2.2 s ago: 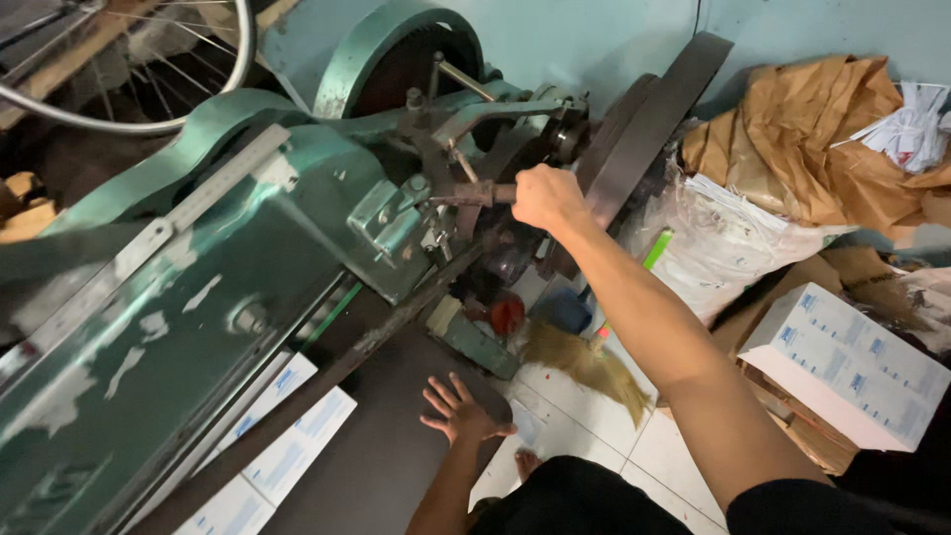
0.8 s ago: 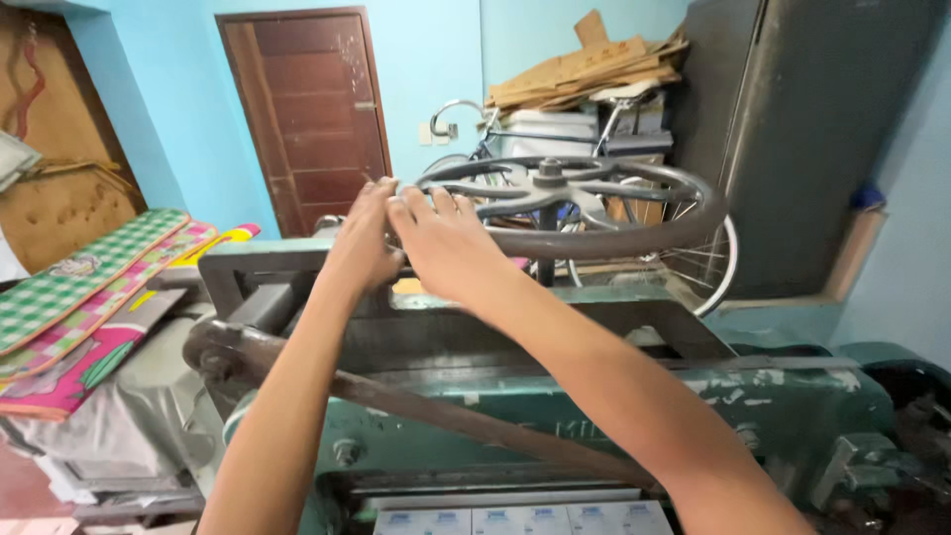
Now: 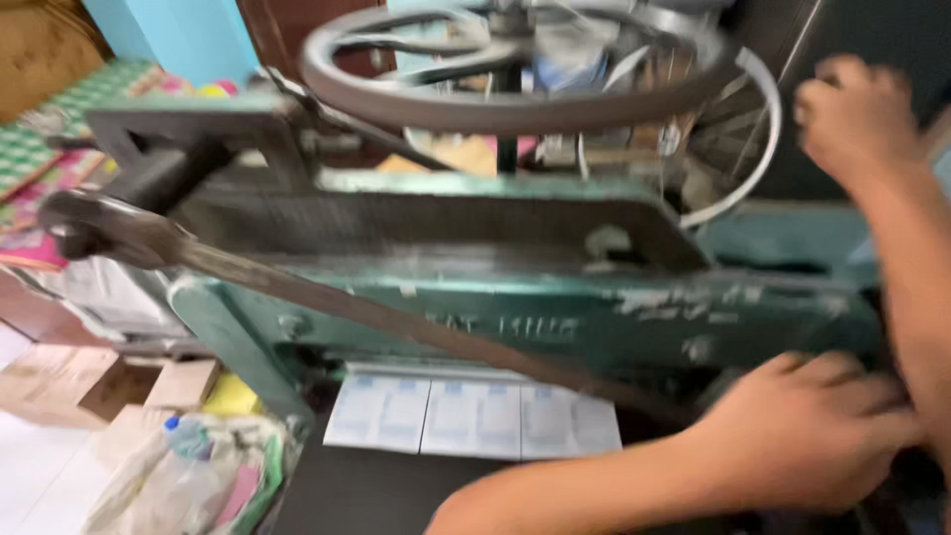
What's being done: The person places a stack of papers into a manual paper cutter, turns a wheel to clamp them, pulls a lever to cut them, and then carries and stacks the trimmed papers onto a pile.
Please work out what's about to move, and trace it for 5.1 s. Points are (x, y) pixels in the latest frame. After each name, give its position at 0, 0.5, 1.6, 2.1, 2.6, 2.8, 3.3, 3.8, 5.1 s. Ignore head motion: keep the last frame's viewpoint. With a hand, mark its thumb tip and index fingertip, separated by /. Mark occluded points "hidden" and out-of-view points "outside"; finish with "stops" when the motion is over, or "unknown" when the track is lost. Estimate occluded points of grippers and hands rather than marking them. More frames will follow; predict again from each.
stack of blue-printed white forms: (377, 413) (377, 413) (394, 520) outside outside outside outside outside outside
stack of blue-printed white forms: (473, 419) (473, 419) (509, 506) outside outside outside outside outside hidden
stack of blue-printed white forms: (569, 422) (569, 422) (602, 485) (569, 513) stops
left hand: (868, 458)/(883, 420) (370, 506)/(363, 499) (354, 517)/(352, 493) outside outside outside outside outside/(267, 521) outside
right hand: (784, 110)/(790, 119) outside/(615, 514) (638, 462)/(634, 451) (650, 510)/(659, 488) outside outside outside outside/(385, 513) outside

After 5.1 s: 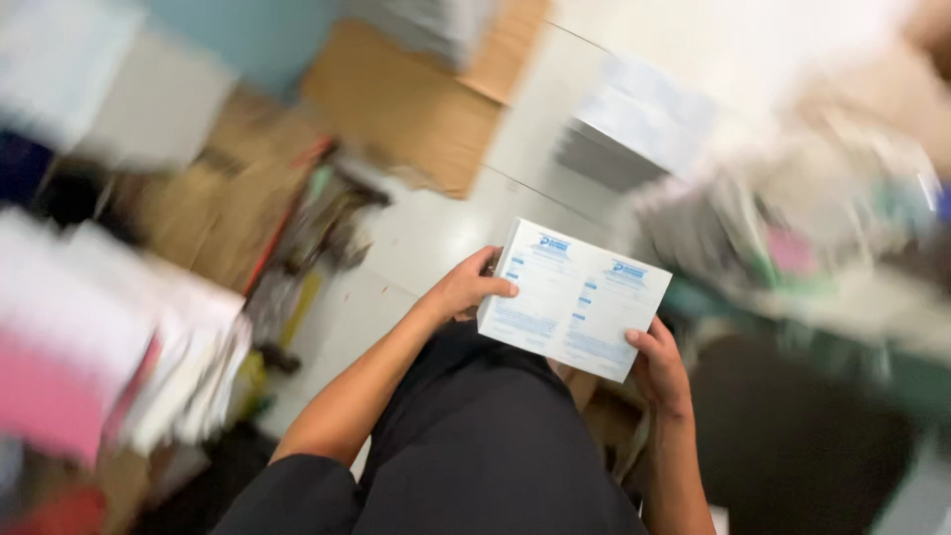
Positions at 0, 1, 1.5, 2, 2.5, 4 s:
stack of blue-printed white forms: (574, 300) (102, 41) (134, 72) (77, 41) (66, 21) hidden
left hand: (516, 299)/(512, 264) outside/(10, 84) (12, 94)/(22, 122) outside/(9, 75) (156, 152)/(179, 169) (701, 462)/(722, 450)
right hand: (616, 335)/(619, 300) outside unknown

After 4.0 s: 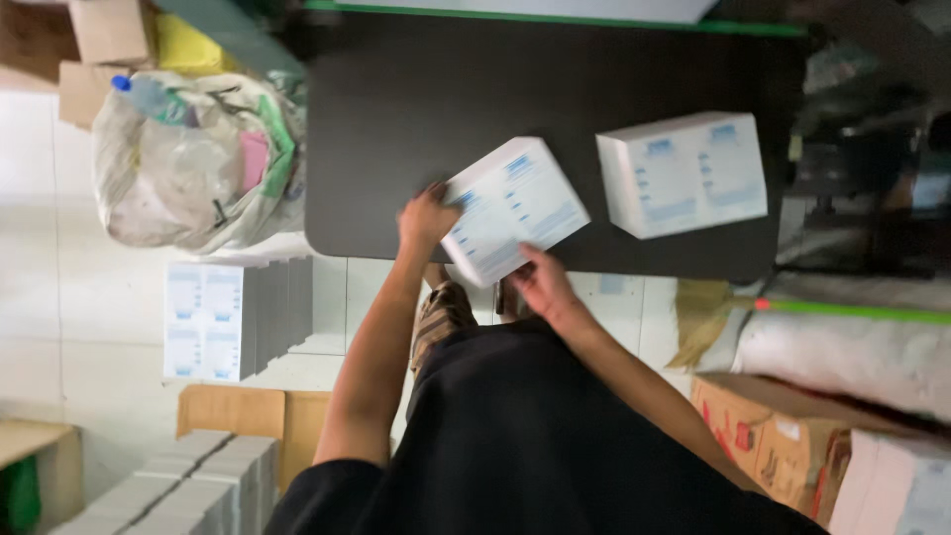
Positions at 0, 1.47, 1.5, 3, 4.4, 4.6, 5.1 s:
stack of blue-printed white forms: (513, 211) (428, 206) (426, 206) (438, 215) outside outside outside
left hand: (461, 217)/(447, 190) (387, 270)/(349, 215) (386, 268)/(343, 213) (391, 258)/(358, 219) outside outside outside
right hand: (524, 239)/(519, 246) (466, 233)/(482, 195) (471, 231)/(482, 184) (486, 219)/(486, 168) outside outside outside

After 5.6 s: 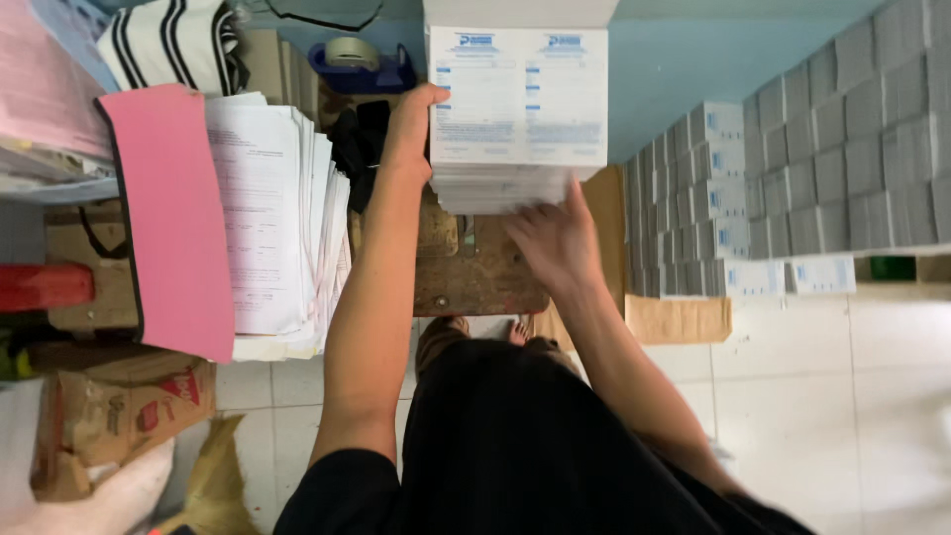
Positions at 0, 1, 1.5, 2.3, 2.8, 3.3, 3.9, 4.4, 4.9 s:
stack of blue-printed white forms: (517, 97) (531, 127) stops
left hand: (446, 101)/(452, 104) (501, 282)/(500, 271) outside outside outside outside outside outside outside
right hand: (570, 181)/(537, 167) (594, 378)/(567, 355) outside outside outside outside outside outside outside

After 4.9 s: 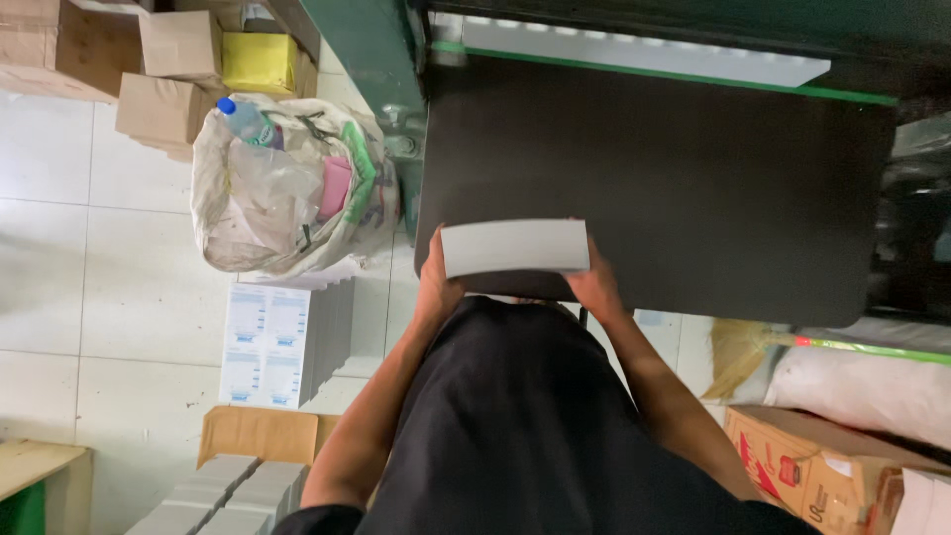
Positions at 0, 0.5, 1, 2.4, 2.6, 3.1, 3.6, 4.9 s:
stack of blue-printed white forms: (514, 247) (484, 261) (451, 326) outside outside outside outside hidden
left hand: (465, 286)/(442, 228) (435, 304)/(418, 253) (423, 361)/(412, 343) outside outside outside outside (309, 417)/(316, 426)
right hand: (555, 273)/(576, 222) (534, 273)/(543, 220) (529, 325)/(520, 299) outside outside outside outside (452, 329)/(459, 312)

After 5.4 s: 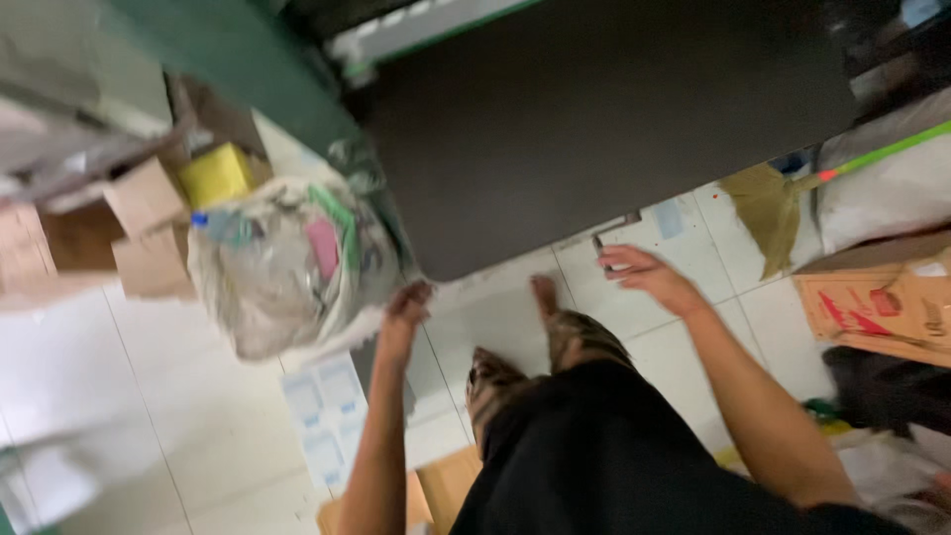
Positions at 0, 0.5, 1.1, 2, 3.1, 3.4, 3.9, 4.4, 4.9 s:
stack of blue-printed white forms: hidden (403, 33) (440, 35) (510, 200) (504, 286) (491, 405) outside outside outside
stack of blue-printed white forms: hidden outside outside (614, 151) (614, 151) (614, 151) hidden hidden hidden
stack of blue-printed white forms: hidden outside outside (743, 93) (743, 93) hidden hidden hidden hidden
left hand: (422, 298)/(422, 289) (386, 48)/(367, 25) (393, 102)/(394, 64) (477, 261)/(473, 259) (481, 339)/(474, 329) (532, 456)/(518, 450) outside outside outside
right hand: (623, 289)/(604, 255) outside outside (810, 183)/(806, 174) (552, 280)/(543, 259) (520, 359)/(491, 348) outside outside outside

